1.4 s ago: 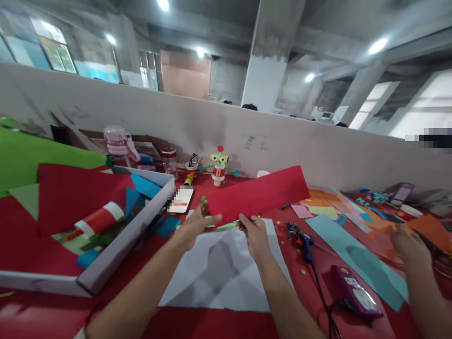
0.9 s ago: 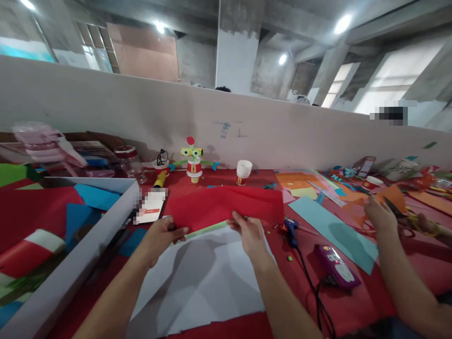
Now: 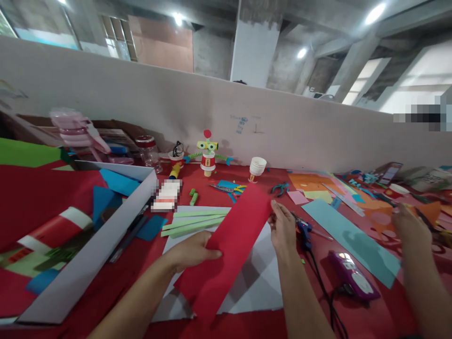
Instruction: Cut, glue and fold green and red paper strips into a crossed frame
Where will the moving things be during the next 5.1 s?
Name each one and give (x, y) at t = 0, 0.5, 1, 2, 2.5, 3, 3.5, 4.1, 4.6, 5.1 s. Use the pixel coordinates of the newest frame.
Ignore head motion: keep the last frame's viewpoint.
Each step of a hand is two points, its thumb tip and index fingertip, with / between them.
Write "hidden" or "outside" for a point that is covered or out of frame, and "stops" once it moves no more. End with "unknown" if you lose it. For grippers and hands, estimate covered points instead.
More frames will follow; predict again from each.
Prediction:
red paper sheet: (230, 247) (166, 188) (171, 193) (132, 193) (136, 193) (161, 188) (153, 183) (155, 182) (174, 186) (178, 190)
scissors with red and yellow handles: (229, 190) (229, 190) (223, 187) (178, 235) (178, 237) (187, 231) (188, 232) (185, 230) (190, 226) (178, 227)
left hand: (227, 256)/(228, 257) (177, 199)/(174, 193) (180, 199)/(177, 194) (149, 193)/(136, 189) (154, 193)/(142, 189) (173, 196)/(164, 187) (168, 192)/(158, 183) (172, 193)/(162, 185) (184, 198)/(173, 186) (182, 199)/(182, 194)
right hand: (270, 201)/(271, 205) (252, 198)/(248, 202) (246, 197)/(237, 184) (239, 238)/(211, 237) (241, 233)/(210, 236) (245, 226)/(211, 234) (249, 224)/(212, 238) (252, 224)/(213, 235) (254, 224)/(215, 234) (250, 228)/(211, 237)

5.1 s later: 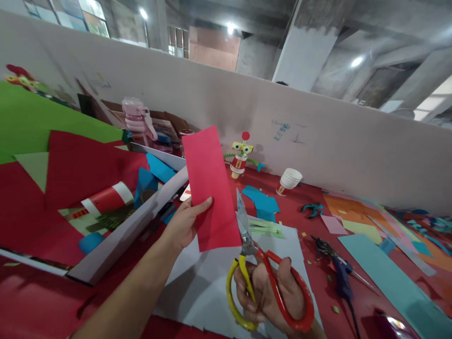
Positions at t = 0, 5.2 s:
red paper sheet: (211, 188) (227, 254)
scissors with red and yellow handles: (251, 251) (279, 238)
left hand: (214, 199)/(213, 193) (230, 214)/(232, 216)
right hand: (288, 254)/(239, 250) (296, 268)/(269, 256)

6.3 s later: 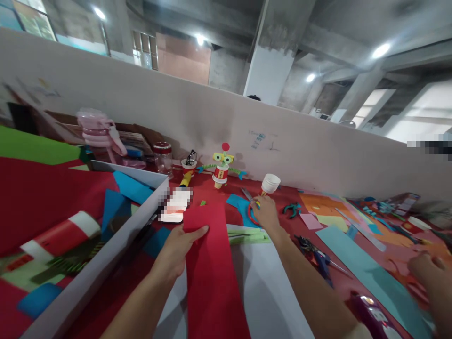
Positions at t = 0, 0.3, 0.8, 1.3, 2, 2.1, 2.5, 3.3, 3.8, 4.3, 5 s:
red paper sheet: (210, 264) (218, 277) (235, 276) (260, 250) (251, 265) (252, 264) (259, 232) (234, 291) (236, 281) (232, 280) (232, 280)
red paper offcut: hidden hidden hidden (163, 189) (103, 225) (100, 227) stops
left hand: (212, 225)/(210, 223) (219, 225)/(216, 230) (227, 234)/(219, 255) (134, 197)/(139, 213) (124, 210)/(137, 205) (154, 209)/(150, 206) (176, 217)/(170, 210) (191, 311)/(199, 311) (191, 275)/(185, 276) (192, 272)/(187, 272) (193, 266)/(180, 266)
right hand: (252, 203)/(251, 203) (230, 254)/(236, 263) (243, 248)/(242, 247) (271, 231)/(275, 233) (258, 236)/(260, 235) (260, 234)/(262, 234) (278, 266)/(273, 254) (250, 313)/(240, 308) (269, 273)/(276, 276) (270, 272)/(271, 260) (272, 272)/(274, 273)

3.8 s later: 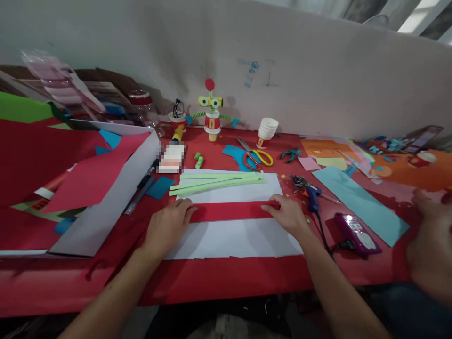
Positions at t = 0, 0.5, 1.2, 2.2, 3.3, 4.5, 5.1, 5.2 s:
red paper sheet: (232, 211) (229, 211) (228, 210) (226, 211) (235, 211) (228, 197) (230, 205) (230, 199)
left hand: (191, 208)/(188, 210) (192, 206)/(189, 208) (191, 202)/(181, 203) (218, 244)/(218, 215) (207, 216)/(204, 214) (232, 207)/(231, 206) (232, 214)/(231, 221) (231, 209)/(228, 218)
right hand: (262, 204)/(269, 207) (263, 203)/(265, 196) (264, 203)/(267, 205) (245, 228)/(256, 207) (254, 229)/(260, 216) (244, 179)/(243, 185) (283, 163)/(284, 172) (276, 165)/(279, 172)

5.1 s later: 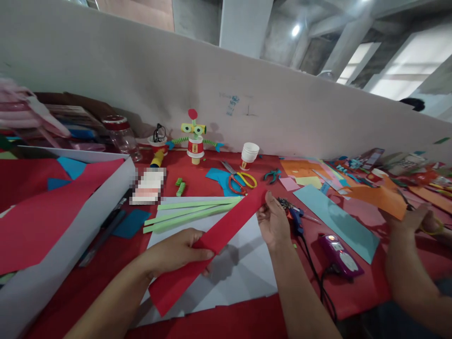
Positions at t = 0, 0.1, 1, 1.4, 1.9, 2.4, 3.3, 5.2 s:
red paper sheet: (214, 243) (214, 236) (201, 191) (196, 224) (222, 233) (198, 220) (200, 221) (198, 211)
scissors with red and yellow handles: (238, 177) (238, 177) (238, 177) (238, 177) (238, 177) (233, 176) hidden (225, 304)
left hand: (217, 254)/(216, 262) (215, 247)/(213, 258) (154, 189)/(179, 184) (207, 230)/(207, 218) (216, 252)/(214, 253) (200, 219)/(201, 220) (208, 233)/(206, 210) (207, 222)/(205, 208)
right hand: (266, 193)/(267, 200) (259, 196)/(263, 200) (238, 218)/(239, 222) (224, 223)/(218, 227) (247, 198)/(253, 210) (240, 185)/(239, 178) unknown

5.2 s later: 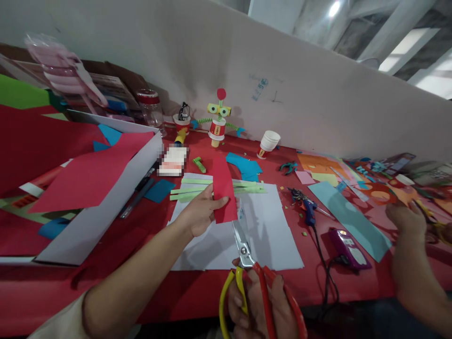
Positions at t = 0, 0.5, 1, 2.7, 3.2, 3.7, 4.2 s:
red paper sheet: (223, 186) (224, 188) (231, 193) (233, 201) (224, 204) stops
scissors with red and yellow handles: (248, 264) (254, 260) (254, 246) (256, 246) (247, 248) (251, 245) (250, 240)
right hand: (285, 271)/(247, 263) (286, 270)/(245, 264) (285, 256)/(247, 250) (281, 256)/(248, 264) (276, 257)/(246, 256) (373, 206)/(351, 200) (288, 242)/(258, 245)

